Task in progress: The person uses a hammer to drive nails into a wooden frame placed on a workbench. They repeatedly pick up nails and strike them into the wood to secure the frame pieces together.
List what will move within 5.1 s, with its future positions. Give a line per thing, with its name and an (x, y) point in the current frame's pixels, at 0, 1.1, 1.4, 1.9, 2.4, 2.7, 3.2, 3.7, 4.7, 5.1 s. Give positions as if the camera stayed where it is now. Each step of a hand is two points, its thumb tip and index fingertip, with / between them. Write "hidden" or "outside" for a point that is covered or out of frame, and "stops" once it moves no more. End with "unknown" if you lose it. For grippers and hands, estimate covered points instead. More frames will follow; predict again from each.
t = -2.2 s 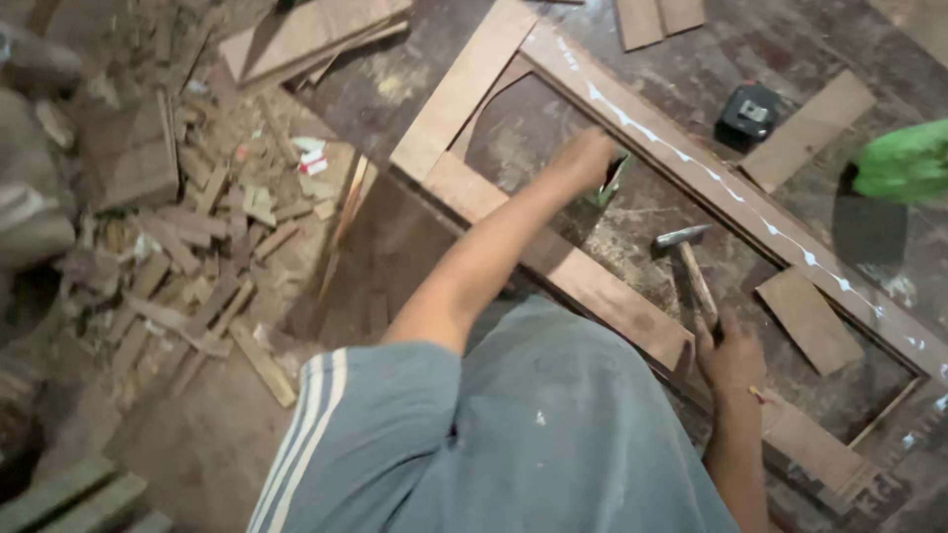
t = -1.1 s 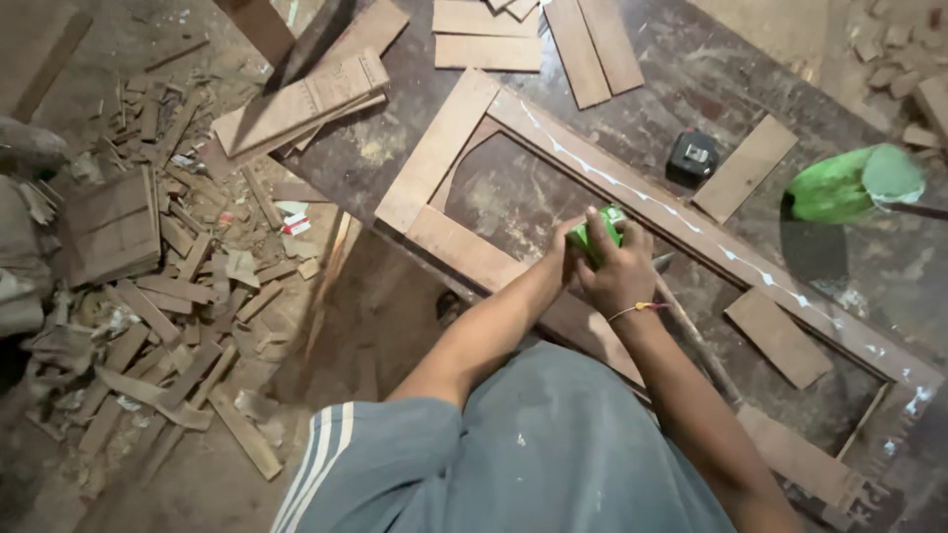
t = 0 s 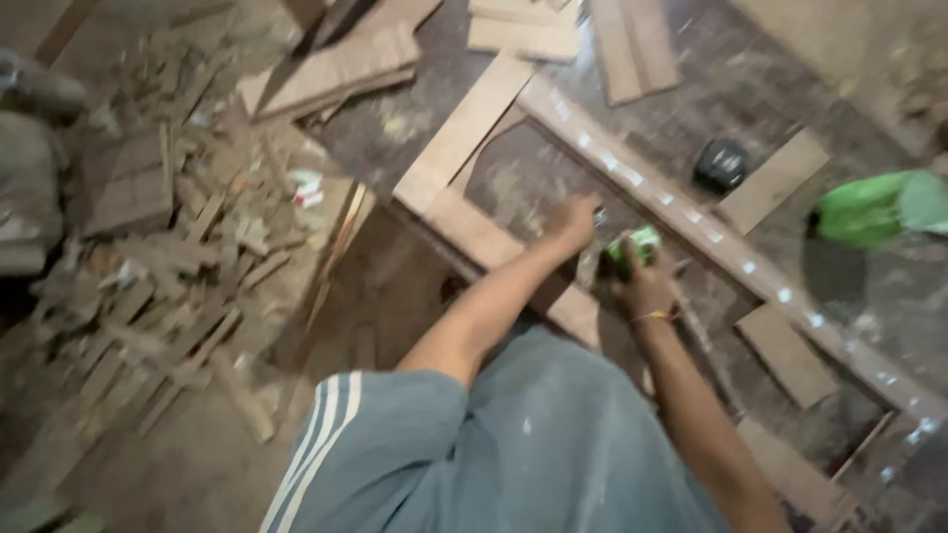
hammer with wooden handle: (699, 333) (699, 333) (699, 333) (699, 333) (699, 333) (699, 333) (699, 333) (699, 333) (474, 208) (459, 209)
small green nail box: (633, 252) (651, 230) (657, 242) (768, 316) (696, 292) (758, 325) (660, 270) (803, 215) hidden hidden
left hand: (599, 201)/(603, 199) (565, 230)/(563, 226) (560, 236)/(561, 229) (524, 249)/(521, 247) (536, 269)/(533, 259) (487, 257)/(485, 251) (469, 253)/(468, 250) (449, 242)/(449, 240) (430, 206)/(429, 200) (431, 198)/(429, 194)
right hand: (620, 266)/(636, 225) (637, 253)/(645, 212) (648, 250)/(651, 211) (792, 324)/(783, 312) (693, 302)/(727, 270) (739, 326)/(749, 306) (669, 294)/(690, 252) (741, 284)/(753, 267) (516, 254)/(505, 218) (512, 251)/(489, 222)

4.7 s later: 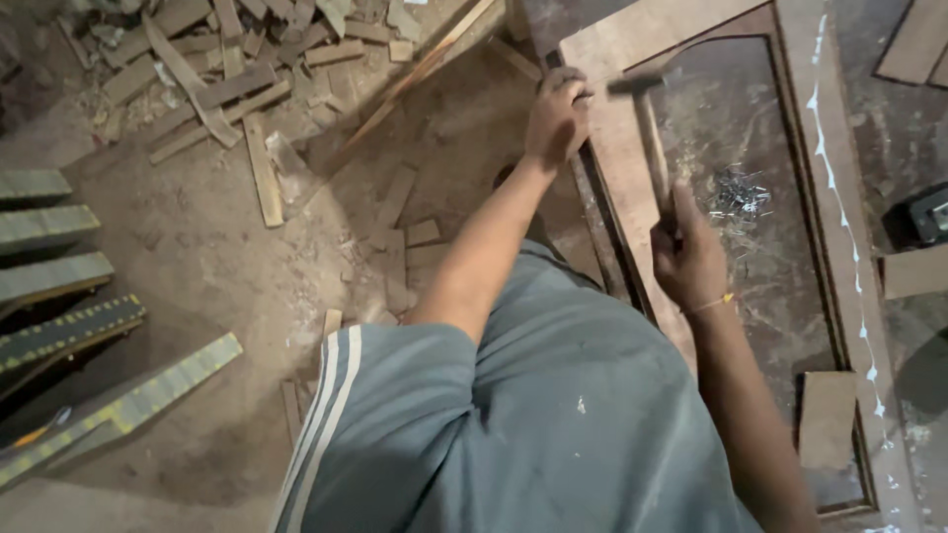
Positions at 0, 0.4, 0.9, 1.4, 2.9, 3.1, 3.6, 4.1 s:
hammer with wooden handle: (653, 151) (628, 136) (652, 128) (628, 142) (787, 313) (803, 279) (668, 153) (648, 127)
left hand: (581, 101)/(586, 92) (590, 91)/(592, 86) (609, 131)/(555, 107) (602, 130)/(576, 112) (763, 187)/(769, 185) (688, 149)/(682, 151) (612, 80)/(609, 72) (599, 74)/(603, 64)
right hand: (660, 231)/(678, 183) (650, 218)/(651, 173) (658, 211)/(664, 169) (646, 216)/(644, 175) (724, 367)/(768, 351) (736, 354)/(795, 340) (666, 227)/(678, 238) (656, 192)/(675, 211)

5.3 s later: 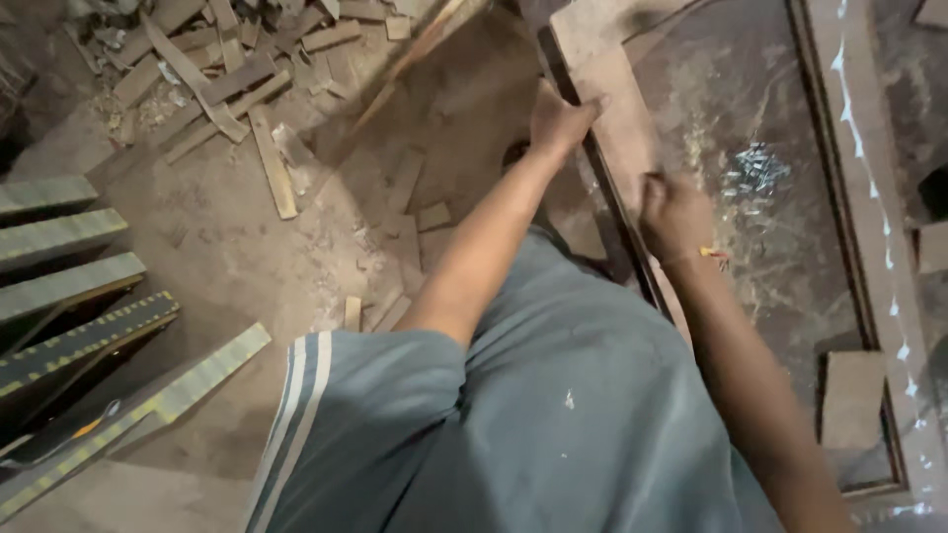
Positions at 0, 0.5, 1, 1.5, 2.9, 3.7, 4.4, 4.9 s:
hammer with wooden handle: (652, 104) (682, 116) (829, 329) (796, 312) (692, 334) (646, 347) (715, 394) (725, 382)
left hand: (609, 97)/(580, 81) (614, 102)/(578, 82) (764, 193)/(787, 172) (759, 143)/(762, 136) (660, 240)/(673, 234) (661, 279)/(672, 282) (686, 370)/(735, 365) (721, 356)/(759, 339)
right hand: (649, 176)/(650, 174) (669, 201)/(680, 212) (762, 373)/(742, 389) (741, 366)/(729, 383) (655, 372)/(649, 380) (623, 382)/(622, 396) (665, 423)/(661, 433) (684, 428)/(704, 418)

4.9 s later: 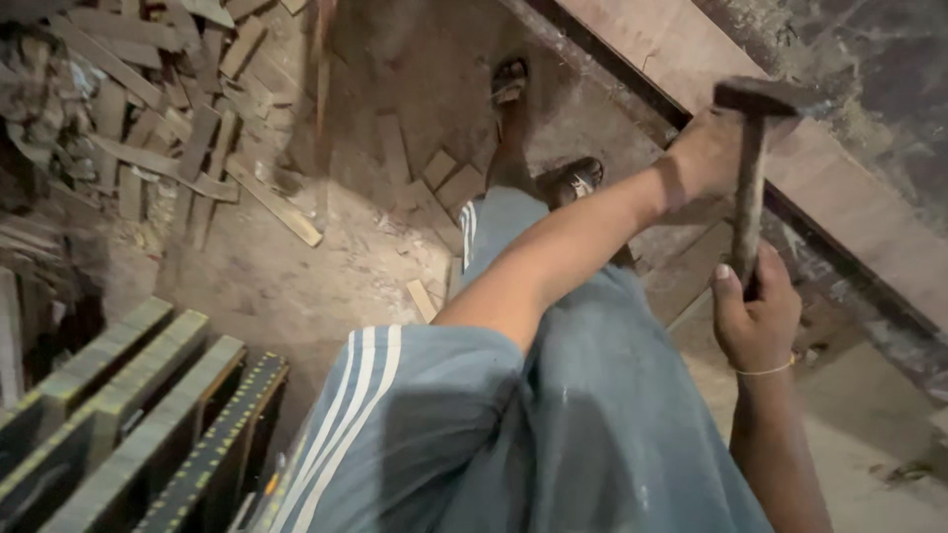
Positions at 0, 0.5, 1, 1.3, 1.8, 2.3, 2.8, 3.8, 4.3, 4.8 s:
hammer with wooden handle: (749, 185) (697, 110) (795, 142) (776, 164) (698, 134) (786, 184) (751, 240) (787, 264) (738, 199) (696, 163)
left hand: (752, 156)/(795, 108) (765, 145)/(811, 101) (752, 155)/(781, 122) (745, 177)/(791, 110) (743, 166)/(791, 94) (719, 154)/(765, 95) (580, 106)/(603, 99) (589, 118)/(598, 111) (634, 78)/(643, 79) (657, 80)/(662, 69)
right hand: (723, 266)/(743, 241) (708, 220)/(719, 164) (708, 225)/(722, 189) (698, 216)/(703, 154) (699, 228)/(704, 172) (739, 265)/(789, 237) (710, 299)/(744, 268) (736, 320)/(773, 301) (710, 276)/(718, 269) (691, 241)/(699, 254)

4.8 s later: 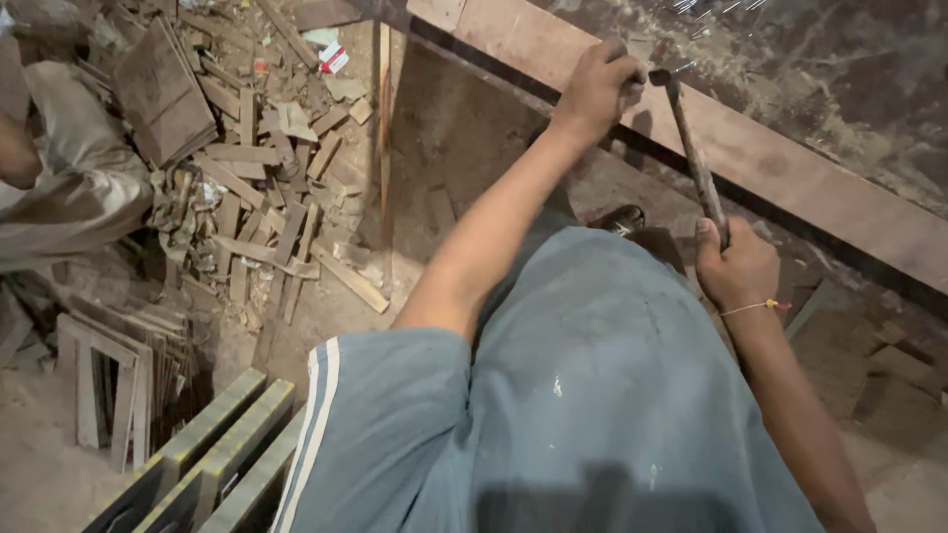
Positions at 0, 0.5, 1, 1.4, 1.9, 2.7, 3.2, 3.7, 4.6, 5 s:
hammer with wooden handle: (692, 148) (682, 147) (712, 141) (734, 169) (700, 157) (681, 113) (648, 91) (650, 96) (710, 124) (693, 165)
left hand: (634, 84)/(633, 73) (635, 88)/(636, 77) (615, 73)/(630, 43) (609, 46)/(622, 23) (608, 34)/(621, 25) (599, 47)/(600, 31) (600, 51)/(601, 34) (590, 39)/(603, 4) (593, 24)/outside (627, 29)/(629, 19)
right hand: (702, 222)/(718, 235) (703, 223)/(718, 233) (707, 220)/(717, 227) (710, 229)/(720, 231) (701, 230)/(717, 242) (700, 203)/(717, 157) (692, 187)/(680, 129) (695, 194)/(688, 136) (680, 203)/(686, 170) (703, 242)/(709, 196)

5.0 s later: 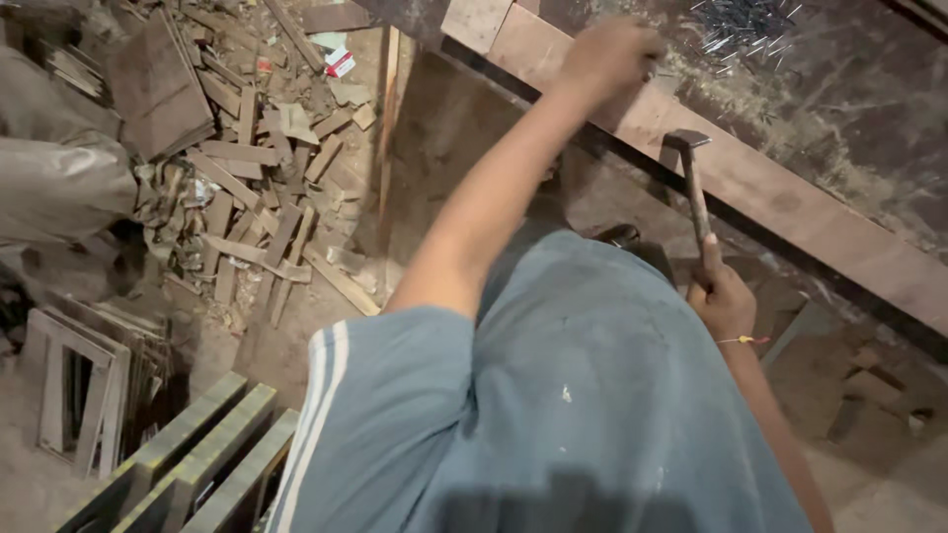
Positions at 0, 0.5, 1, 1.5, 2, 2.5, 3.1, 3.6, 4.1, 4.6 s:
hammer with wooden handle: (696, 200) (703, 195) (698, 200) (698, 200) (701, 179) (651, 133) (655, 138) (650, 140) (716, 197) (752, 300)
left hand: (642, 65)/(645, 56) (690, 49)/(689, 51) (683, 46)/(680, 45) (664, 20)/outside (571, 73)/(575, 60) (591, 89)/(585, 80) (567, 94)/(589, 37) (557, 109)/(580, 43) (609, 83)/(623, 39) outside
right hand: (700, 275)/(711, 232) (703, 269)/(717, 231) (695, 269)/(714, 230) (694, 268)/(720, 228) (703, 255)/(734, 214) (669, 203)/(691, 202) (668, 205)/(688, 210) (673, 217)/(686, 213) (694, 262)/(707, 264) (726, 348)/(733, 350)

